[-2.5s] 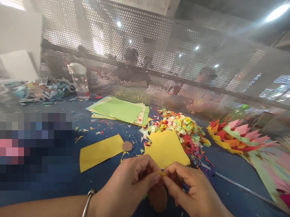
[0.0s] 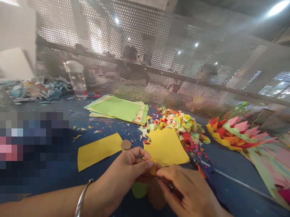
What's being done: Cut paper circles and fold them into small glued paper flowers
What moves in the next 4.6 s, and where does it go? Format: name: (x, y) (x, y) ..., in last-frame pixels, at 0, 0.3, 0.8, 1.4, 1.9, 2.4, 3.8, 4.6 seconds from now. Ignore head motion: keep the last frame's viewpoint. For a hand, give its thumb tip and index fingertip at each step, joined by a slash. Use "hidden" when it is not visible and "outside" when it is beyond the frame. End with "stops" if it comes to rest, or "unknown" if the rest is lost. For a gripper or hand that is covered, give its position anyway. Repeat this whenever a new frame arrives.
small yellow paper circle: (153, 168) (154, 170) (160, 171) (158, 175) (156, 179) (157, 181) (160, 176) (159, 178)
left hand: (160, 161)/(150, 164) (161, 167)/(161, 169) (168, 175)/(169, 189) (165, 182)/(168, 193) (154, 187)/(160, 192) (154, 187)/(157, 201) (158, 180)/(162, 200) (158, 184)/(156, 189)
right hand: (164, 179)/(156, 177) (163, 182)/(157, 182) (164, 175)/(162, 179) (165, 177)/(161, 175) (162, 179)/(161, 184) (160, 182)/(162, 187) (163, 175)/(164, 185) (163, 176)/(166, 188)

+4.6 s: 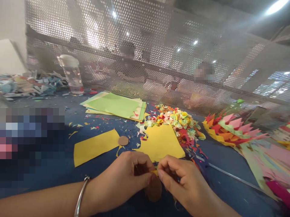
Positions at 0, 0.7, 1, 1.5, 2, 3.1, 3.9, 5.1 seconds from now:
small yellow paper circle: (155, 172) (149, 152) (147, 149) (150, 154) (151, 155) hidden hidden hidden
green paper circle: (136, 180) (136, 180) (136, 180) (136, 180) (136, 180) (136, 183) (150, 169) (149, 171)
dark red-handled scissors: hidden (162, 173) (172, 176) (170, 178) (168, 179) (168, 183) hidden hidden
left hand: (154, 178)/(152, 182) (151, 152)/(147, 158) (149, 148)/(147, 156) (152, 153)/(148, 161) (151, 152)/(147, 164) (133, 180)/(134, 174) (158, 167)/(155, 173) (154, 177)/(162, 182)
right hand: (158, 170)/(161, 181) (174, 180)/(174, 184) (173, 168)/(180, 175) (169, 173)/(177, 180) (169, 181)/(177, 186) (173, 174)/(175, 182) (162, 177)/(156, 179) (159, 175)/(163, 183)

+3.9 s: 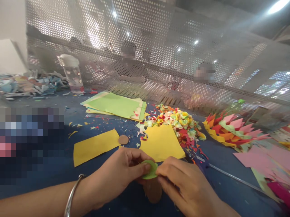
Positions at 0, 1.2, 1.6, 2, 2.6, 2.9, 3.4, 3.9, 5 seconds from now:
green paper circle: (149, 169) (148, 171) (150, 172) (155, 172) (155, 175) (156, 175) (151, 175) (150, 165) (154, 171)
left hand: (157, 167)/(154, 173) (153, 178)/(161, 182) (149, 176)/(143, 184) (150, 181)/(151, 191) (143, 184)/(142, 185) (151, 181)/(153, 178) (155, 177)/(147, 174) (155, 163)/(148, 165) (159, 173)/(154, 183)
right hand: (161, 177)/(155, 179) (158, 175)/(163, 184) (158, 177)/(164, 187) (158, 177)/(164, 188) (165, 181)/(171, 189) (163, 182)/(171, 190) (168, 171)/(168, 179) (163, 176)/(154, 175) (161, 174)/(160, 181)

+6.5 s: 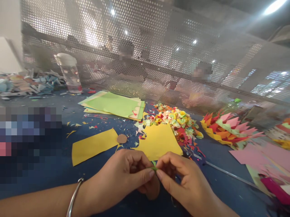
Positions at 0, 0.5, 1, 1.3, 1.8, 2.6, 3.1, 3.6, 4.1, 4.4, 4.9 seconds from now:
green paper circle: (154, 168) (153, 169) (150, 174) (149, 175) (149, 178) (152, 165) (141, 141) (142, 145) (146, 154) (149, 160) (146, 161)
left hand: (160, 172)/(153, 178) (153, 172)/(150, 181) (147, 186)/(148, 189) (147, 188)/(147, 188) (144, 187)/(148, 194) (151, 158)/(148, 163) (141, 136)/(138, 142) (141, 139)/(139, 143) (145, 147)/(143, 154) (151, 155)/(147, 161) (149, 154)/(143, 154)
right hand: (158, 172)/(158, 176) (157, 171)/(157, 177) (157, 172)/(157, 179) (157, 174)/(157, 181) (156, 177)/(158, 185) (157, 172)/(154, 166) (153, 163)/(150, 164) (149, 159)/(147, 160) (159, 158)/(156, 161) (157, 161)/(154, 163) (153, 167)/(150, 167)

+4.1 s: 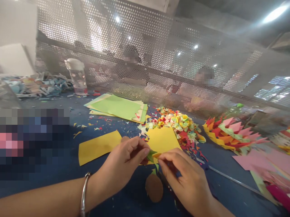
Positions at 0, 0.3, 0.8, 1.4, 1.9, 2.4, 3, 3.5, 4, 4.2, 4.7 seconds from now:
small yellow paper circle: (157, 156) (156, 158) (152, 158) (155, 166) (154, 168) (156, 167) (155, 161) (153, 166) (153, 168) (153, 170) (155, 166)
green paper circle: (151, 156) (154, 162) (151, 163) (155, 168) (154, 167) (156, 165) (154, 160) (153, 161) (153, 164) (155, 163) (157, 158)
left hand: (149, 149)/(148, 156) (155, 157)/(152, 163) (154, 155)/(148, 155) (156, 163)/(149, 155) (156, 162)/(145, 160) (158, 161)/(147, 161) (161, 166)/(147, 154) (159, 164)/(145, 155) (156, 168)/(147, 159) (150, 169)/(150, 165) (153, 163)/(152, 160)
right hand: (163, 160)/(160, 163) (162, 163)/(158, 165) (158, 169)/(154, 168) (159, 162)/(161, 171) (158, 162)/(161, 171) (161, 162)/(165, 172) (160, 161)/(163, 171) (159, 161)/(161, 171) (162, 160)/(162, 171) (163, 159)/(164, 172) (160, 164)/(161, 159)

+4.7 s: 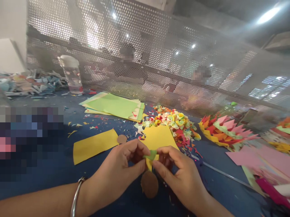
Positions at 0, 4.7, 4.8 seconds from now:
green paper circle: (152, 156) (146, 158) (146, 159)
blue hot glue gun: (198, 163) hidden (206, 174)

